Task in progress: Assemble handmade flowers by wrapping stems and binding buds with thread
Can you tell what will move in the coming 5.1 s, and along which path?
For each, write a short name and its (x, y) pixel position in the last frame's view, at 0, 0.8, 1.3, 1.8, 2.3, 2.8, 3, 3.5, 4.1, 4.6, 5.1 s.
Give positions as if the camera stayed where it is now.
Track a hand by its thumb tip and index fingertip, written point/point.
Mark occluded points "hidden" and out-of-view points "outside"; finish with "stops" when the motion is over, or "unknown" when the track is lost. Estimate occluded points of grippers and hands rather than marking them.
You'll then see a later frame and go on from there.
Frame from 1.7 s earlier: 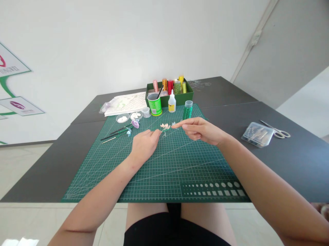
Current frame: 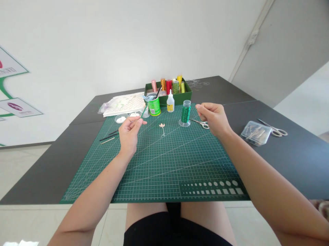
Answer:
green stem with blue flower and pink bud: (142, 113) (141, 112) (162, 121) (163, 122) (163, 121) (165, 123) (166, 123) (168, 127) (168, 125) (164, 124) (163, 124)
left hand: (142, 120)/(140, 119) (140, 119)/(139, 118) (156, 130)/(157, 127) (154, 130)/(157, 127) (155, 131)/(156, 128) (157, 132)/(159, 129) (156, 132)/(160, 130) (157, 134)/(163, 132) (160, 133)/(162, 132) (158, 131)/(160, 130) (155, 130)/(157, 129)
right hand: (195, 106)/(202, 117) (207, 102)/(204, 101) (168, 129)/(163, 119) (176, 125)/(174, 128) (172, 128)/(172, 131) (173, 129)/(172, 131) (185, 122)/(181, 122) (183, 119)/(179, 122) (179, 124)/(177, 128) (178, 128)/(176, 133) (183, 125)/(180, 128)

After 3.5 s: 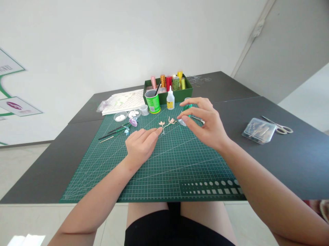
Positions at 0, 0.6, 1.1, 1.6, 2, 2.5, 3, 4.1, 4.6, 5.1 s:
green stem with blue flower and pink bud: (168, 125) (167, 124) (164, 122) (162, 122) (167, 124) (154, 116) (162, 120) (178, 139) (158, 118) (168, 129)
left hand: (156, 133)/(162, 130) (159, 132)/(161, 130) (157, 130)/(159, 128) (154, 129)/(156, 127) (158, 131)/(159, 130) (150, 124)/(152, 123) (157, 128)/(158, 127) (169, 143)/(170, 143) (152, 126)/(153, 126) (159, 135)/(159, 135)
right hand: (183, 117)/(179, 120) (179, 122)/(177, 126) (178, 126)/(176, 131) (183, 123)/(181, 127) (186, 121)/(179, 123) (173, 131)/(171, 130) (180, 123)/(179, 110) (171, 126)/(166, 127) (170, 144)/(167, 146) (175, 139)/(169, 140)

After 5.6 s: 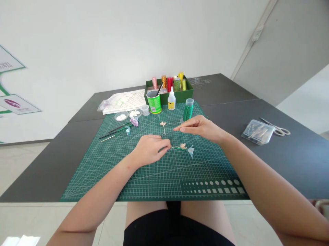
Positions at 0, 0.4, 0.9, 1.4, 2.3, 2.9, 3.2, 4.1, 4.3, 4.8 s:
green stem with blue flower and pink bud: (179, 147) (182, 145) (151, 112) (170, 125) (162, 121) (178, 142) (184, 145) (162, 125) (155, 118) (157, 117)
left hand: (168, 146)/(167, 149) (169, 146)/(170, 146) (150, 122)/(150, 119) (166, 133)/(168, 130) (161, 128)/(160, 127) (168, 146)/(172, 148) (173, 149)/(174, 151) (154, 130)/(156, 130) (149, 125)/(151, 124) (150, 125)/(153, 122)
right hand: (178, 131)/(173, 131) (176, 132)/(171, 132) (185, 113)/(187, 122) (168, 129)/(161, 127) (167, 134)/(165, 136) (182, 122)/(174, 122) (182, 121)/(173, 120) (191, 123)/(187, 130) (182, 135)/(177, 140) (184, 116)/(180, 113)

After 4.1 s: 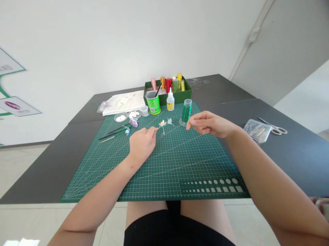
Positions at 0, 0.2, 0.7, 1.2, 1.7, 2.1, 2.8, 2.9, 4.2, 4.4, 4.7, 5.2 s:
green stem with blue flower and pink bud: (161, 126) (154, 118) (156, 117) (150, 114) (149, 112) (110, 100) (87, 99) (87, 99) (106, 98) (119, 100) (147, 111) (157, 119)
left hand: (154, 131)/(155, 130) (148, 126)/(150, 124) (149, 125)/(152, 122) (145, 124)/(147, 120) (143, 122)/(144, 118) (110, 110)/(109, 107) (89, 107)/(89, 107) (89, 106)/(89, 107) (107, 107)/(107, 106) (120, 110)/(118, 108) (143, 122)/(144, 118) (150, 127)/(153, 125)
right hand: (189, 123)/(186, 130) (180, 135)/(176, 140) (182, 116)/(179, 113) (209, 102)/(203, 100) (163, 140)/(159, 142) (194, 107)/(196, 116) (195, 109)/(200, 117) (195, 109)/(200, 117) (252, 118)/(260, 130) unknown

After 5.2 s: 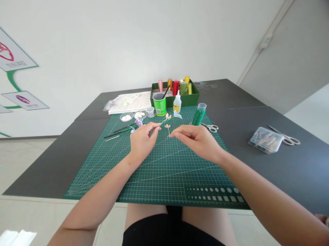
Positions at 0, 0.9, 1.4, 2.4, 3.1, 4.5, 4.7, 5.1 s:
green stem with blue flower and pink bud: (165, 120) (166, 120) (164, 120) (198, 152) (179, 128) (110, 103) (122, 101) (167, 117)
left hand: (158, 128)/(161, 126) (159, 129)/(161, 125) (158, 128)/(159, 126) (184, 153)/(185, 155) (170, 137)/(174, 132) (114, 109)/(113, 107) (125, 110)/(124, 108) (163, 128)/(163, 124)
right hand: (174, 132)/(170, 138) (178, 140)/(170, 141) unknown

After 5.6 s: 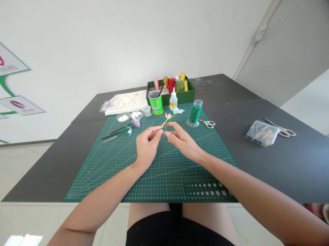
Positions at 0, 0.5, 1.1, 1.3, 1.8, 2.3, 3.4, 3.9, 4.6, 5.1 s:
green stem with blue flower and pink bud: (166, 122) (168, 126) (183, 144) (185, 146) (187, 147) (161, 123) (112, 97) (55, 99) (33, 105) (46, 99)
left hand: (162, 130)/(163, 127) (164, 133)/(164, 133) (174, 145)/(173, 147) (175, 147)/(174, 149) (175, 149)/(180, 148) (155, 129)/(157, 128) (118, 107)/(118, 109) (69, 108)/(67, 107) (51, 114)/(49, 111) (60, 111)/(60, 107)
right hand: (165, 132)/(163, 128) (167, 135)/(167, 140) (186, 120)/(175, 117) (184, 120)/(174, 118) (184, 121)/(175, 120) (187, 128)/(171, 115) (206, 109)/(217, 116) (211, 105)/(219, 112) (216, 105)/(215, 106) (184, 124)/(181, 124)

